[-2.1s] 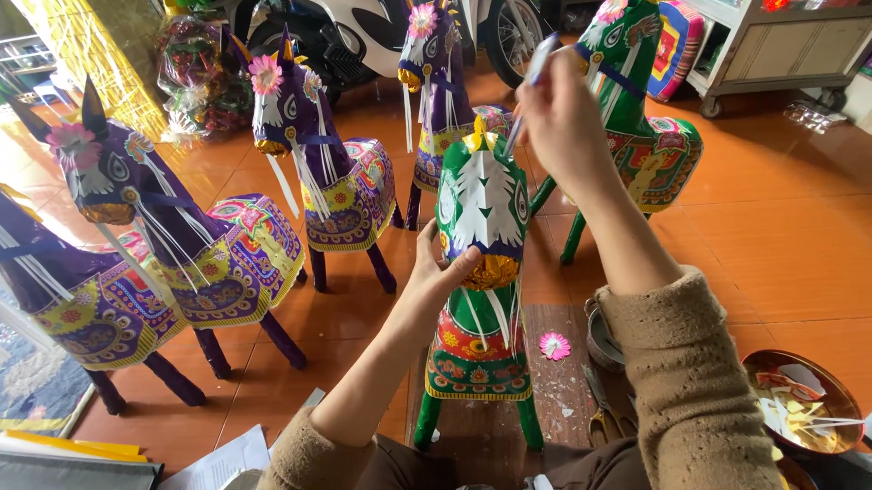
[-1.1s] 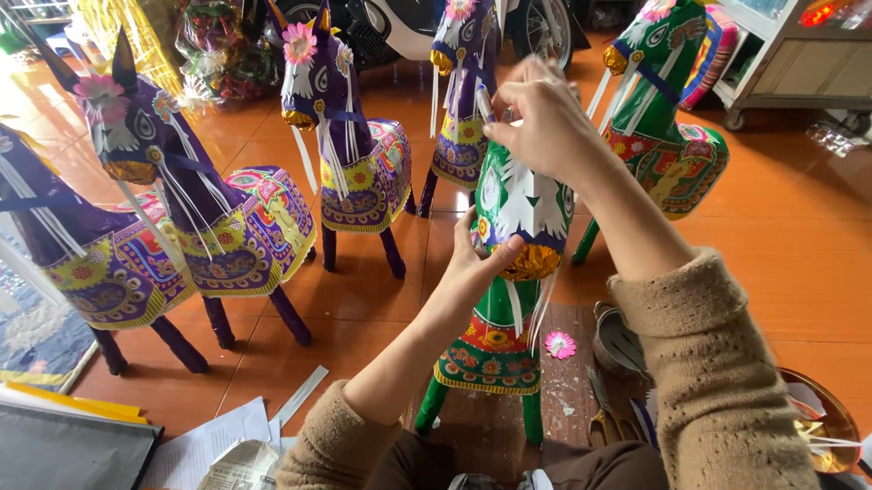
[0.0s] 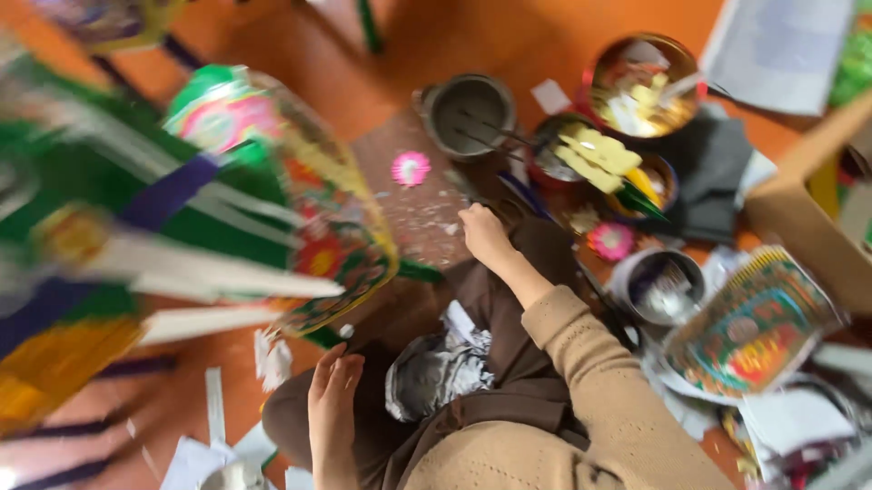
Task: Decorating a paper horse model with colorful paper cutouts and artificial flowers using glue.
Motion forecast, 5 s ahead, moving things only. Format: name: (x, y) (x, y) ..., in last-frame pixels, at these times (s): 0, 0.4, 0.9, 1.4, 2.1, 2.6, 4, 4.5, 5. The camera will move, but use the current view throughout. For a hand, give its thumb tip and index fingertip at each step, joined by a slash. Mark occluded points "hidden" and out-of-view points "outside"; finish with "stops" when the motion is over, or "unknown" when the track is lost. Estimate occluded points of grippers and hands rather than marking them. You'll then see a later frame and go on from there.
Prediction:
green paper horse ear: hidden hidden hidden (586, 224) (443, 322) (404, 322) (399, 315) (417, 327) (441, 355)
green paper horse ear: hidden hidden hidden (585, 227) (451, 323) hidden (392, 304) stops
left hand: (339, 362)/(342, 348) (392, 326)/(400, 318) (396, 327)/(404, 318) (423, 327)/(427, 317) (437, 323)/(441, 320) (393, 331)/(395, 318) (386, 327)/(390, 316) (425, 326)/(427, 322) (439, 361)/(448, 363)
right hand: (470, 224)/(468, 231) (643, 213)/(641, 208) (640, 192)/(635, 189) (613, 226)/(603, 217) (438, 320)/(441, 316) (445, 202)/(432, 194) (444, 171)/(440, 141) (441, 316)/(420, 326) (451, 345)/(458, 351)

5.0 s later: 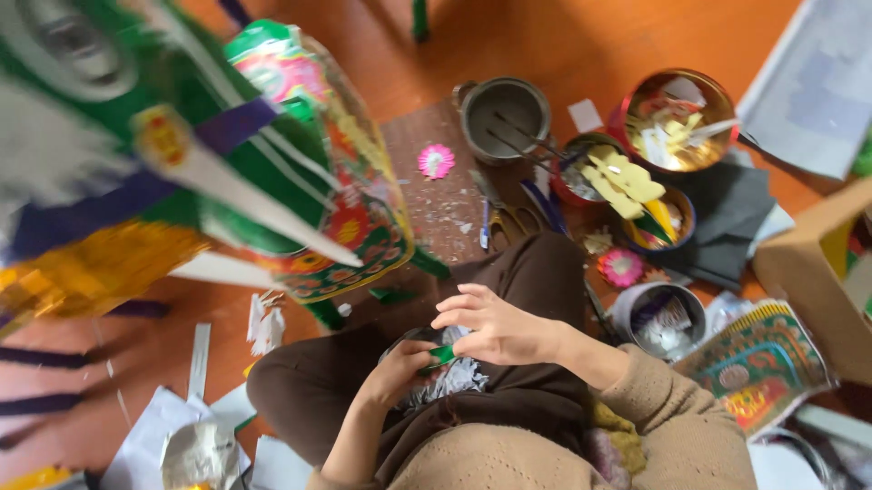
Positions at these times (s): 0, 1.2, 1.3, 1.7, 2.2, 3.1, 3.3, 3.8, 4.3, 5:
green paper horse ear: (441, 355) (433, 333) (434, 333) (436, 331) (449, 305) (447, 304) (445, 306) (445, 311) (443, 322) (425, 276)
gold foil ear insert: hidden hidden hidden (595, 240) (559, 248) (449, 299) (449, 300) (446, 306) (444, 317) (435, 292)
left hand: (436, 361)/(444, 364) (433, 340)/(442, 336) (434, 341)/(442, 337) (435, 340)/(442, 336) (439, 314)/(451, 311) (430, 319)/(436, 316) (429, 321)/(434, 322) (429, 321)/(434, 326) (429, 333)/(432, 330) (400, 300)/(396, 285)
right hand: (456, 347)/(462, 354) (608, 247)/(602, 246) (609, 248)/(604, 243) (600, 239)/(612, 236) (553, 248)/(557, 246) (439, 311)/(437, 302) (437, 312)/(435, 301) (438, 311)/(439, 310) (439, 317)/(439, 313) (475, 196)/(472, 172)

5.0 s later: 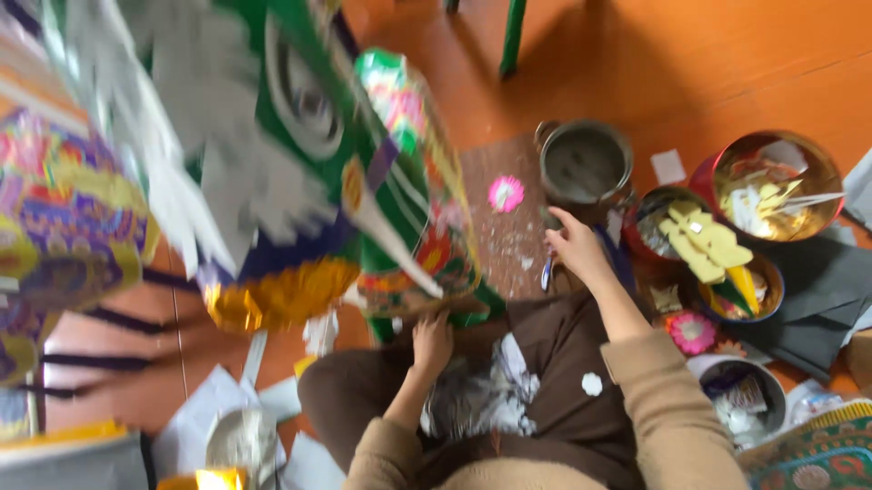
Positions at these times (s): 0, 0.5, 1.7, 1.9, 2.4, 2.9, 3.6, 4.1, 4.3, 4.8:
green paper horse ear: hidden hidden (488, 353) (484, 367) (474, 358) (479, 359) (480, 356) (525, 329) (505, 337) (491, 332)
left hand: (449, 325)/(447, 309) (435, 331)/(438, 315) (485, 365)/(496, 350) (485, 376)/(496, 366) (477, 364)/(485, 359) (486, 366)/(496, 365) (486, 364)/(497, 365) (522, 346)/(535, 344) (495, 355)/(506, 350) (478, 359)/(483, 339)
right hand: (540, 235)/(541, 211) (540, 205)/(550, 174) (497, 372)/(499, 374) (515, 373)/(519, 377) (618, 304)/(619, 297) (669, 292)/(664, 292) (676, 291)/(670, 289) (544, 331)/(545, 327) (514, 344)/(511, 334) (488, 345)/(502, 332)

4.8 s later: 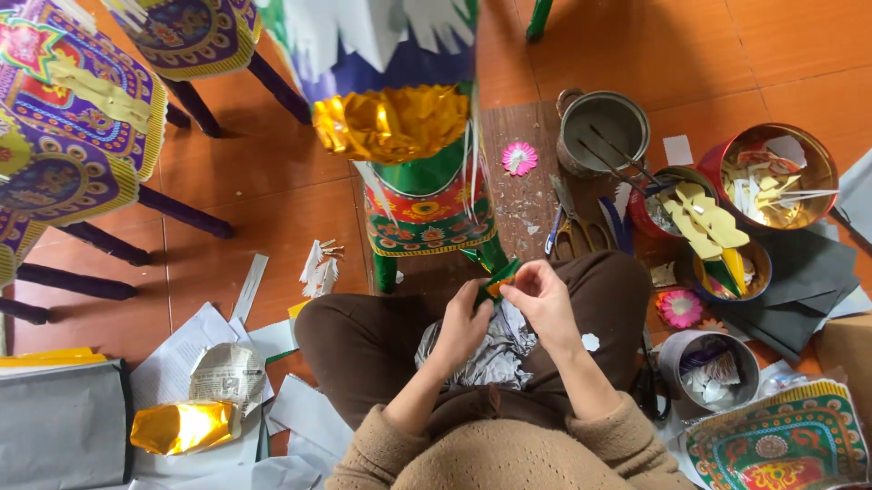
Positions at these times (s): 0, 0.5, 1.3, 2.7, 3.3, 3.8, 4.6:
green paper horse ear: (477, 257) (477, 257) (477, 257) (472, 288) (472, 291) (474, 292) (467, 283)
green paper horse ear: (497, 282) (497, 284) (486, 301) (468, 283) (469, 286) (469, 288) (453, 276)
thin glue brush: (608, 166) (608, 166) (608, 166) (608, 166) (597, 148) (610, 148) (601, 184)
left hand: (488, 300)/(494, 282) (492, 296)/(496, 289) (480, 309)/(484, 301) (476, 327)/(465, 316) (485, 322)/(468, 321) (485, 321)/(470, 325) (469, 300)/(474, 302)
right hand: (500, 287)/(515, 276) (499, 290)/(500, 281) (497, 286)/(497, 286) (520, 277)/(499, 276) (616, 180)/(610, 164) (613, 180)/(612, 174) (623, 227)/(611, 214)

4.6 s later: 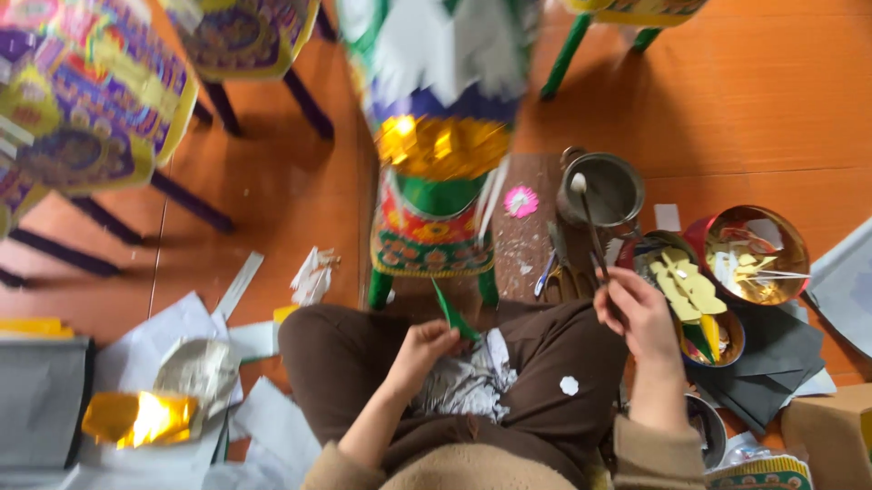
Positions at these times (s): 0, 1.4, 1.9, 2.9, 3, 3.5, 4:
green paper horse ear: (456, 317) (432, 316) (430, 313) (486, 288) (490, 285) (654, 96) outside
green paper horse ear: (447, 308) (419, 305) (419, 303) (471, 286) (471, 285) (271, 231) outside
gold foil ear insert: hidden hidden hidden hidden (490, 285) (668, 91) outside
thin glue brush: (595, 242) (503, 338) (500, 339) hidden hidden hidden hidden
left hand: (459, 333)/(463, 337) (423, 335)/(427, 342) (419, 331)/(421, 340) (476, 322)/(473, 321) (481, 319)/(482, 313) (300, 271)/(318, 254) outside
right hand: (612, 285)/(602, 271) (532, 354)/(524, 344) (541, 359)/(528, 352) (482, 327)/(469, 301) (485, 323)/(476, 309) (617, 179)/(628, 154) outside

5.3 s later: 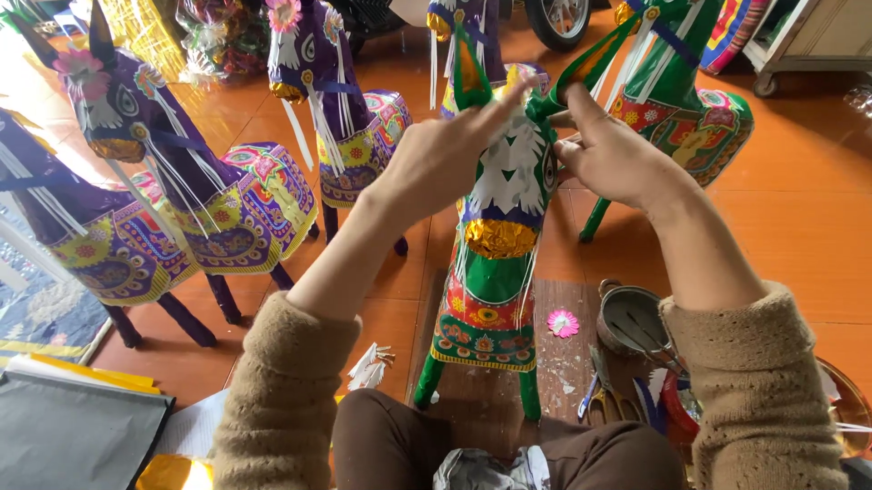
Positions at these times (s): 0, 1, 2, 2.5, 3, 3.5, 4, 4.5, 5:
green paper horse ear: (590, 65) (558, 71) (555, 75) (566, 69) (574, 64) (570, 83) hidden hidden hidden
green paper horse ear: (469, 71) (445, 70) (454, 69) (455, 53) (459, 71) (459, 71) hidden hidden hidden
gold foil ear insert: (590, 64) (558, 72) (555, 75) (566, 70) (571, 65) (564, 81) hidden hidden hidden
gold foil ear insert: (467, 68) (445, 66) (457, 73) (456, 55) (461, 69) (461, 69) hidden hidden hidden
pink artificial flower: (563, 323) (563, 323) (563, 323) (563, 323) (563, 323) (563, 323) (563, 323) (566, 321) (580, 329)
left hand: (448, 150)/(525, 81) (466, 124)/(502, 54) (468, 140)/(484, 45) (483, 88)/(492, 41) (539, 86)/(559, 28) (538, 101)/(541, 85) (441, 375)/(442, 369) (487, 467)/(493, 448) (528, 443)/(538, 428)
right hand: (555, 140)/(551, 92) (570, 142)/(554, 128) (570, 147)/(539, 120) (546, 101)/(568, 152) (548, 111)/(559, 148) (548, 128)/(546, 111) (617, 361)/(617, 362) (560, 328)/(558, 322) (580, 369)/(580, 368)

